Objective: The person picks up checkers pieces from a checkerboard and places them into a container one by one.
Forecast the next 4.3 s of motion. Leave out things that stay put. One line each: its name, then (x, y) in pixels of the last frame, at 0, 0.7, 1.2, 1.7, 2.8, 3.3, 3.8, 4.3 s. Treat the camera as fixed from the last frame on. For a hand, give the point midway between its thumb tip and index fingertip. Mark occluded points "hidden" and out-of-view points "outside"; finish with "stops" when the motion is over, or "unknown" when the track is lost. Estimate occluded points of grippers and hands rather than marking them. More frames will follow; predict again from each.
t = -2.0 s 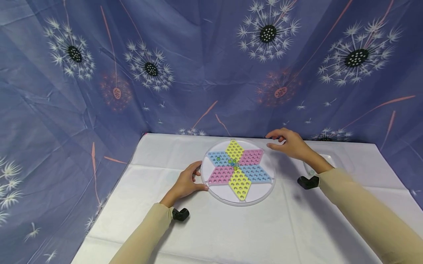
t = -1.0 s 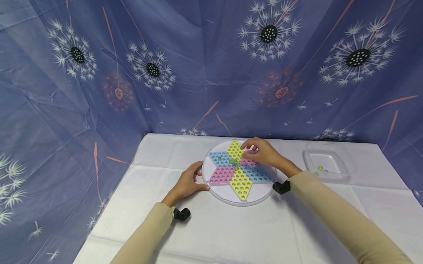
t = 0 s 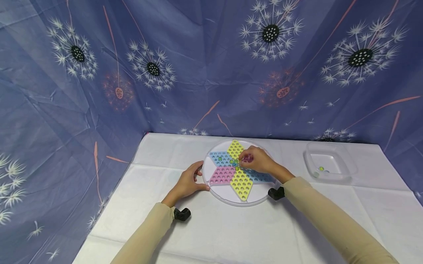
clear bluish glass marble: (239, 164) (239, 165) (238, 165) (239, 165) (240, 151) (247, 149) (269, 147) (298, 146)
right hand: (243, 163) (243, 166) (243, 167) (245, 165) (245, 152) (252, 151) (275, 149) (303, 148)

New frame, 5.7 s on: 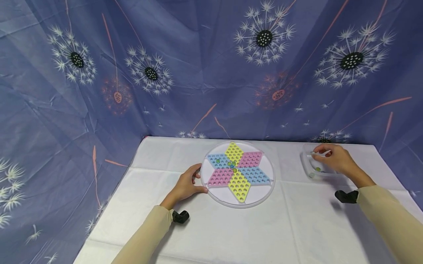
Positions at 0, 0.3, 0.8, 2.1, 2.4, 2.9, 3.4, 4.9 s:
right hand: (316, 154) (315, 155) (314, 154) (310, 145) (308, 142) (302, 140) (286, 140) (244, 152)

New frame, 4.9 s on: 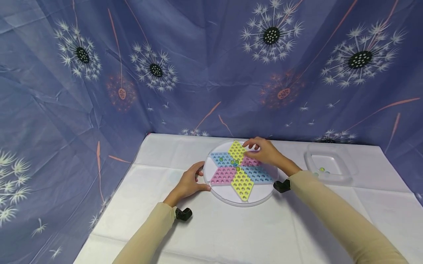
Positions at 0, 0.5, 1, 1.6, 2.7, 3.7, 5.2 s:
green glass marble: (237, 162) (237, 162) (237, 162) (237, 162) (238, 155) (241, 151) (305, 146)
right hand: (248, 151) (242, 161) (241, 163) (240, 164) (242, 156) (245, 153) (308, 148)

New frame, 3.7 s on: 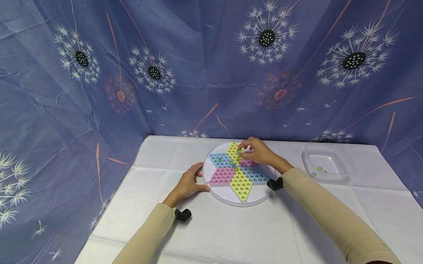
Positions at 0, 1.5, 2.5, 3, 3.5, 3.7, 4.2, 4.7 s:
green glass marble: (239, 152) (302, 146) (317, 151) (316, 153) (317, 154) (316, 154) (314, 164) (314, 164)
right hand: (243, 154) (305, 148) (320, 151) (320, 154) (320, 155) (319, 155) (320, 153) (317, 151)

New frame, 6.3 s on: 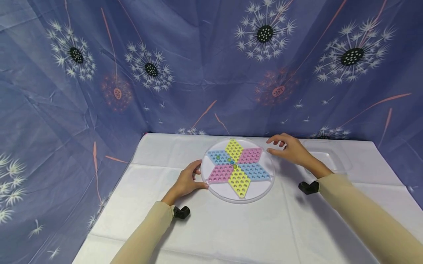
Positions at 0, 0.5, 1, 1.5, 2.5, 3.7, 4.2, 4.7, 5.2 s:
yellow glass marble: (235, 166) (235, 166) (235, 166) (235, 166) (235, 165) (232, 156) (233, 155) (240, 150) (265, 147)
right hand: (272, 147) (254, 151) (246, 157) (239, 164) (238, 168) (236, 158) (237, 157) (245, 153) (270, 149)

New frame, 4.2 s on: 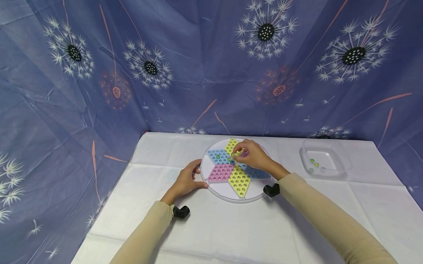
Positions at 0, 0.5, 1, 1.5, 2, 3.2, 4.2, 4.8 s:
yellow glass marble: (233, 155) (240, 150) (266, 146) (296, 145) (306, 145) (312, 148) (319, 162) (319, 162)
right hand: (237, 156) (245, 152) (270, 148) (300, 147) (309, 146) (316, 148) (316, 147) (311, 141)

